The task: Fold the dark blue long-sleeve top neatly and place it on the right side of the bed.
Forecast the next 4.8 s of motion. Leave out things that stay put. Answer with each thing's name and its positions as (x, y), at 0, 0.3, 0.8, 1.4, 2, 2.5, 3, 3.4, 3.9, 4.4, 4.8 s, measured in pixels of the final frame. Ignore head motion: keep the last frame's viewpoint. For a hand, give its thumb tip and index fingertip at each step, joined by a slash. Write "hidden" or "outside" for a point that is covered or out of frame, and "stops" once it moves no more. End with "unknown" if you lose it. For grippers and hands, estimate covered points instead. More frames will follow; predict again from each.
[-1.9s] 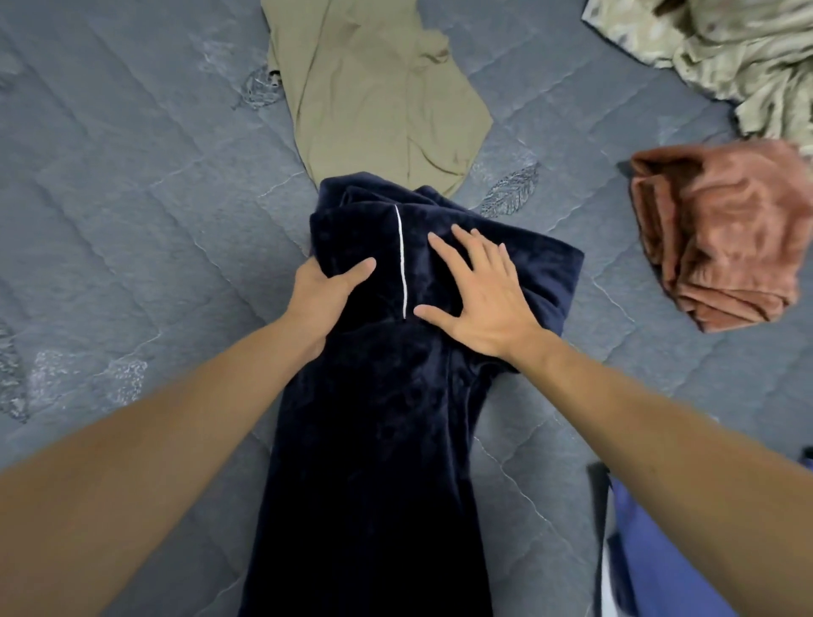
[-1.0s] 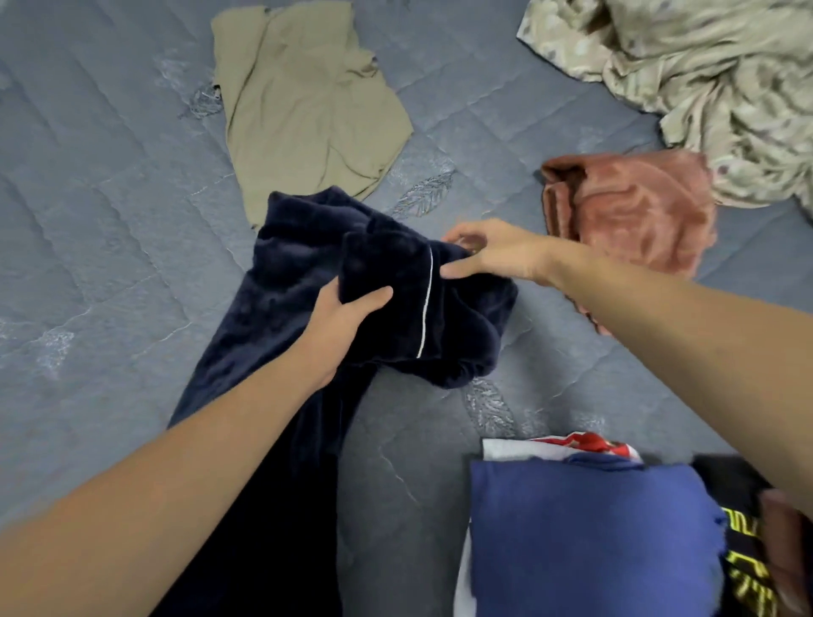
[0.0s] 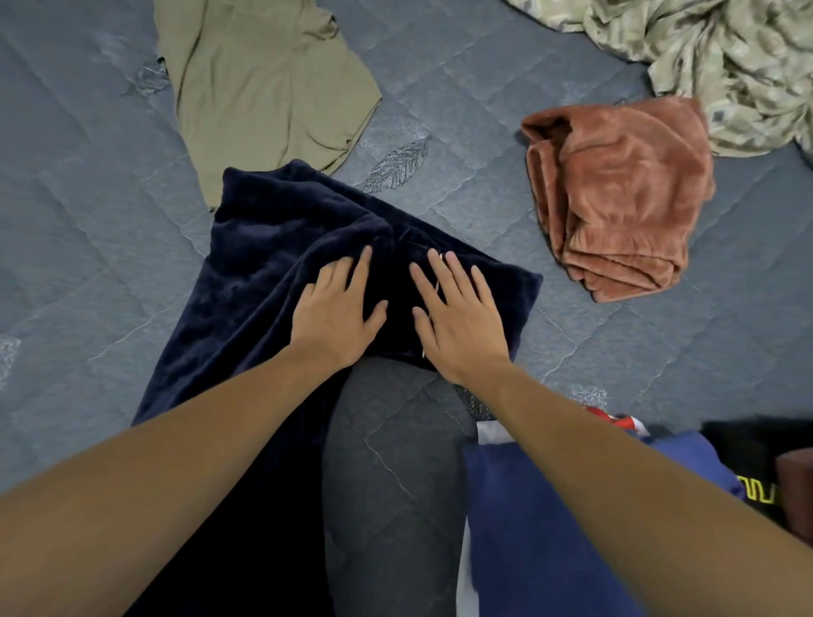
dark blue velvet long-sleeve top: (273, 350) (276, 329) (263, 348) (219, 375) (236, 391) (219, 431) (184, 485) (173, 507) (173, 448) (211, 414) (252, 365)
left hand: (381, 303)/(358, 247) (393, 306)/(373, 243) (466, 322)/(446, 277) (235, 221)/(236, 204) (246, 266)/(249, 222) (145, 557)/(130, 489) outside outside (89, 558)/(96, 543) (168, 588)/(166, 508) (204, 533)/(191, 447)
right hand: (420, 308)/(422, 267) (426, 307)/(429, 260) (480, 292)/(488, 299) (265, 214)/(264, 188) (256, 267)/(267, 219) (250, 540)/(262, 478) outside outside (256, 587)/(271, 546) (243, 616)/(263, 518) (301, 550)/(284, 466)

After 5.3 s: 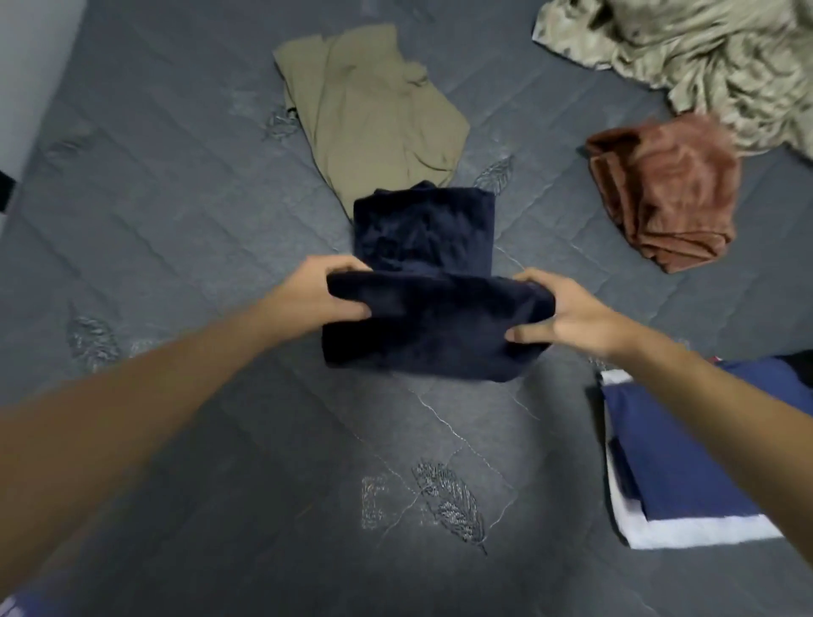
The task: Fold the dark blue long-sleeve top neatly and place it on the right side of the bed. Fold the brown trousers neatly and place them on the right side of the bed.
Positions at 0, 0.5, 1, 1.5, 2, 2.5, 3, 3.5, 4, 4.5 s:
dark blue velvet long-sleeve top: (432, 293) (425, 269) (427, 270) (428, 318) (451, 390) (629, 402) (666, 419) (662, 436) stops
left hand: (366, 318)/(373, 290) (402, 214)/(392, 180) (408, 214)/(360, 232) (423, 279)/(413, 288) (469, 384)/(445, 370) (754, 425)/(695, 396) (784, 428)/(703, 392) (798, 407)/(782, 357) (721, 394)/(711, 348) (757, 393)/(749, 346)
right hand: (507, 343)/(505, 300) (452, 220)/(467, 188) (465, 233)/(521, 221) (493, 287)/(502, 284) (542, 374)/(554, 354) outside outside (803, 397)/(811, 353) (740, 384)/(747, 342) (775, 386)/(789, 343)

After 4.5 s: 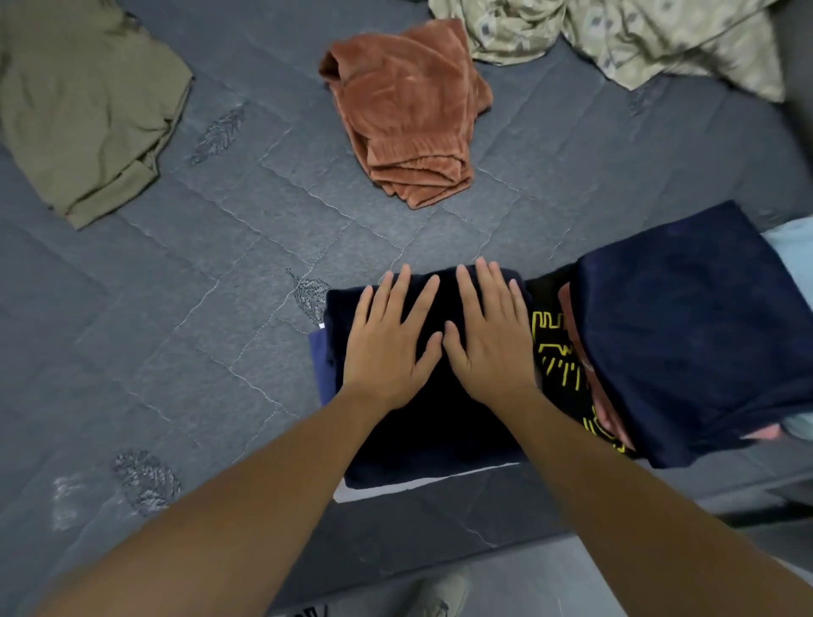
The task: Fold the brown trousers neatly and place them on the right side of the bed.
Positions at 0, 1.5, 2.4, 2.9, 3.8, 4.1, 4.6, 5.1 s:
brown fleece trousers: (406, 112) (415, 104) hidden hidden hidden hidden (81, 331) (59, 378)
left hand: (434, 330)/(428, 280) (400, 152)/(395, 123) unknown
right hand: (454, 320)/(469, 270) (454, 139)/(453, 120) unknown

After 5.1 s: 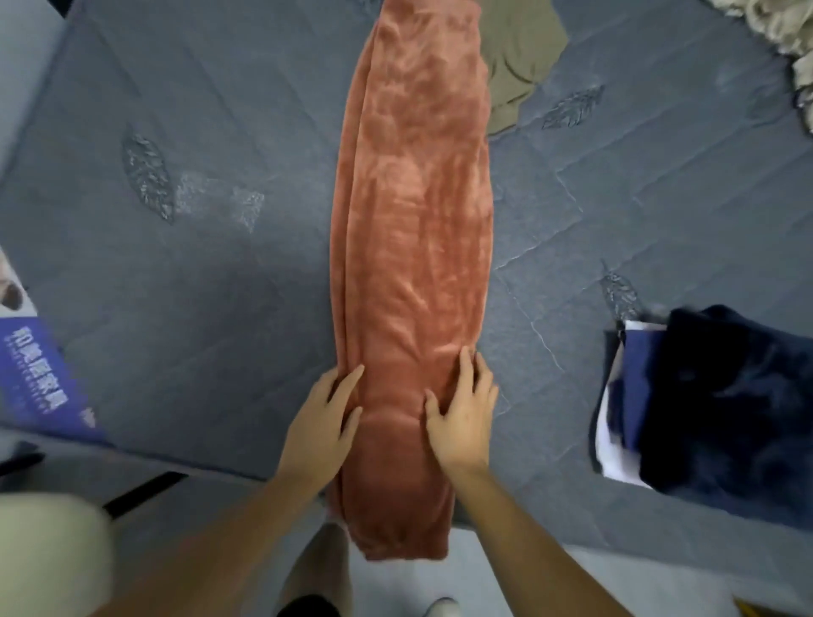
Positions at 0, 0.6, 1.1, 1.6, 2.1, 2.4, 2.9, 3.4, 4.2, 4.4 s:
brown fleece trousers: (412, 274) (417, 381) (444, 352) (424, 221) (412, 162) (414, 136) (415, 126) (418, 193) (408, 230) (400, 212)
left hand: (361, 405)/(358, 362) (383, 557)/(342, 521) (410, 572)/(408, 499) (399, 268)/(402, 257) (392, 77)/(400, 69) outside (382, 268)/(389, 204) (368, 307)/(398, 259) (354, 187)/(346, 179) (356, 147)/(351, 108)
right hand: (430, 394)/(464, 348) (423, 544)/(447, 498) (491, 538)/(456, 494) (445, 304)/(466, 272) (437, 134)/(456, 105) (452, 31)/outside (416, 269)/(414, 206) (483, 311)/(444, 267) (456, 184)/(458, 163) (433, 164)/(436, 123)

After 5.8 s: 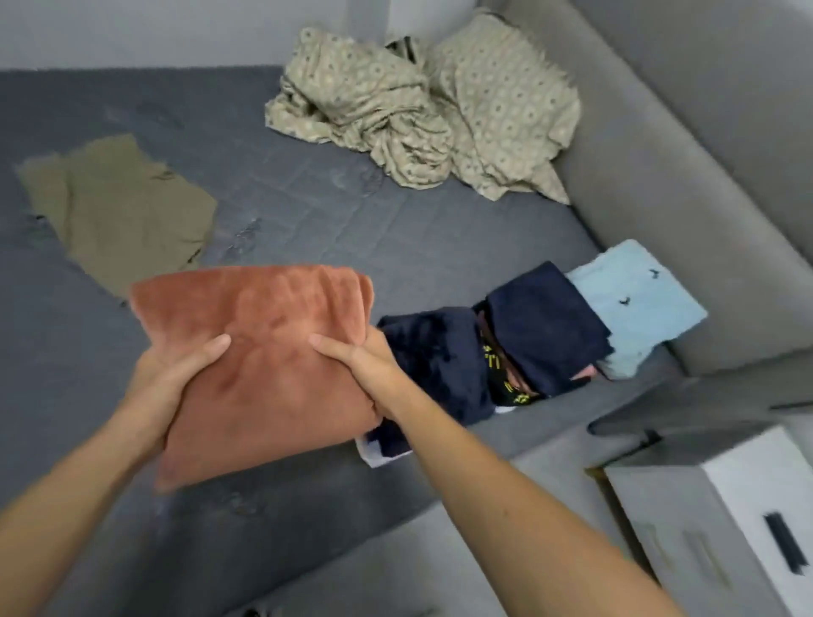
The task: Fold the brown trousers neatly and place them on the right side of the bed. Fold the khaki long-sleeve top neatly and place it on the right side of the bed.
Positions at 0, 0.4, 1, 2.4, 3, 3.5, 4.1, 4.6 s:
brown fleece trousers: (264, 369) (560, 414) (588, 291) (531, 295) stops
khaki long-sleeve hooded top: (117, 214) (117, 214) (117, 214) (117, 214) (144, 220) (152, 264) (159, 368) (150, 357)
right hand: (315, 344)/(329, 329) (663, 396)/(640, 363) (642, 262)/(638, 247) (305, 325)/(287, 283) (166, 279)/(180, 259) (187, 345)/(195, 331) (230, 507)/(205, 476) (192, 464)/(183, 458)

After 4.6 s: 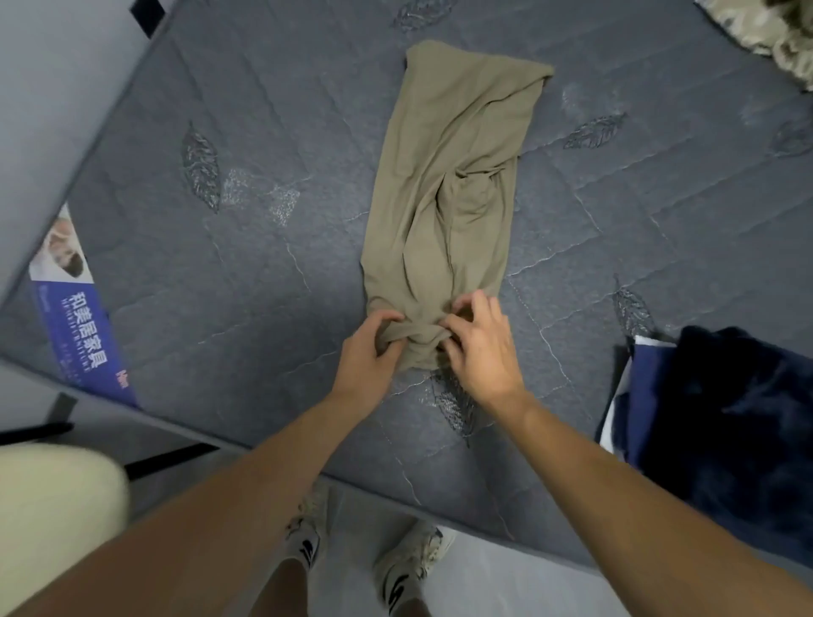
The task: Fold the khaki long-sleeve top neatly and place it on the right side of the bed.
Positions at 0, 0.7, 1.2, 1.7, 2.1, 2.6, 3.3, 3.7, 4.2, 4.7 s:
khaki long-sleeve hooded top: (445, 204) (466, 52) (446, 120) outside outside outside (403, 272) (391, 284) (378, 294) (367, 281)

